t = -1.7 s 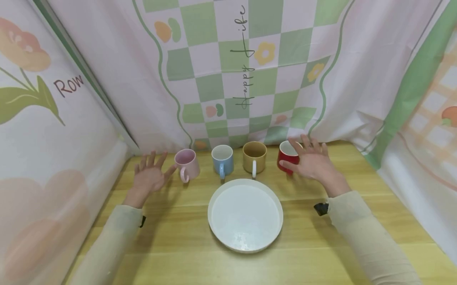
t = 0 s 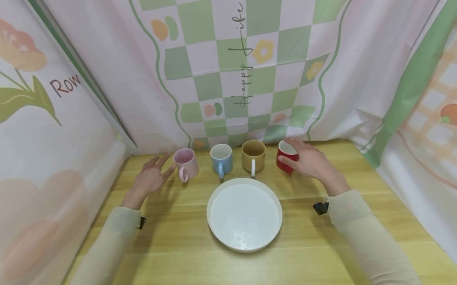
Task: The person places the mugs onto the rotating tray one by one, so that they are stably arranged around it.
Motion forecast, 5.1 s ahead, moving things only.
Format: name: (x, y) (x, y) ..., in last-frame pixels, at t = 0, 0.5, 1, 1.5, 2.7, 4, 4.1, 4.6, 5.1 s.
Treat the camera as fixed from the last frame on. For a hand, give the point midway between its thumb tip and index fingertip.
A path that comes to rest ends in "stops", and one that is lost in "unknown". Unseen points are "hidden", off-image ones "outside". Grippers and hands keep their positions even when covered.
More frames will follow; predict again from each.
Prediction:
left hand: (180, 159) (180, 161) (182, 163) (183, 164) (186, 167) (194, 175) (195, 176) (198, 178) (201, 181)
right hand: (292, 147) (290, 149) (289, 150) (287, 150) (284, 154) (281, 157) (280, 157) (279, 159) (277, 161)

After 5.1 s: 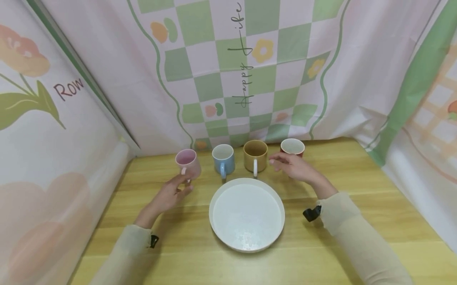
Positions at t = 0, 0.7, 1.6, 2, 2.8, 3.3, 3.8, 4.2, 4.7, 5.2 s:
left hand: (203, 181) (207, 185) (213, 189) (217, 191) (220, 195) stops
right hand: (279, 160) (277, 161) (274, 163) (274, 163) (271, 163) (271, 164) (269, 166) (266, 167) (265, 168) (272, 166)

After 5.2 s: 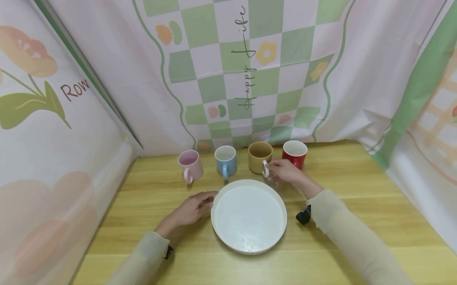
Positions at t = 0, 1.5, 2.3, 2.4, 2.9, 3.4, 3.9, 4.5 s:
mustard yellow mug with white handle: (260, 158) (261, 157) (259, 158) (260, 158) (258, 158) (256, 159) (251, 162) (245, 169)
right hand: (275, 168) (275, 166) (275, 167) (276, 167) (276, 168) (275, 170) (272, 173) (267, 181)

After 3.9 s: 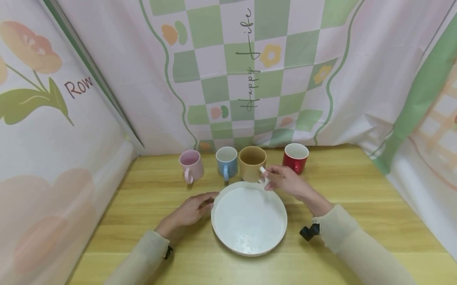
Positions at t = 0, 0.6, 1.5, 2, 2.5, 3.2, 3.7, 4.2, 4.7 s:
mustard yellow mug with white handle: (253, 164) (246, 171) (239, 183) (237, 188) (234, 192) (232, 194) (232, 195) (232, 194) (230, 198)
right hand: (273, 175) (269, 183) (264, 195) (262, 200) (259, 202) (258, 203) (259, 200) (260, 194) (259, 190)

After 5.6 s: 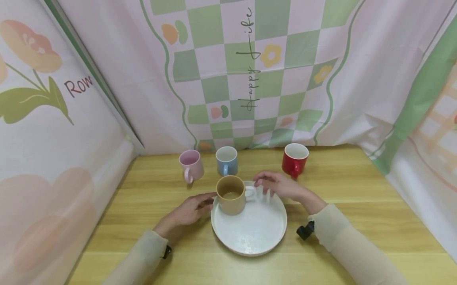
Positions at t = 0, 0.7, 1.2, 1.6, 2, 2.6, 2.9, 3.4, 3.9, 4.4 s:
right hand: (265, 181) (276, 176) (282, 173) (286, 171) (289, 170) (292, 168) (295, 168) (300, 166) (306, 164) (311, 163)

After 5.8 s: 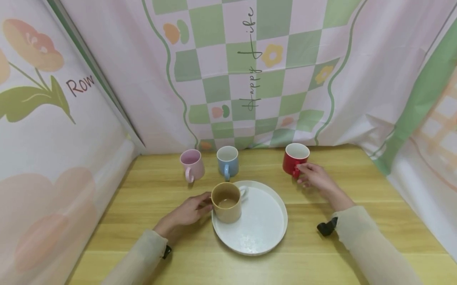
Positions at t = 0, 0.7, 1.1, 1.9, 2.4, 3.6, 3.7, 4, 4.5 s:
red mug with white inside: (296, 159) (296, 158) (296, 159) (291, 159) (285, 161) (274, 168) (274, 169) (272, 172) (269, 178)
right hand: (306, 166) (305, 167) (305, 168) (304, 169) (300, 171) (294, 181) (294, 182) (292, 187) (291, 193)

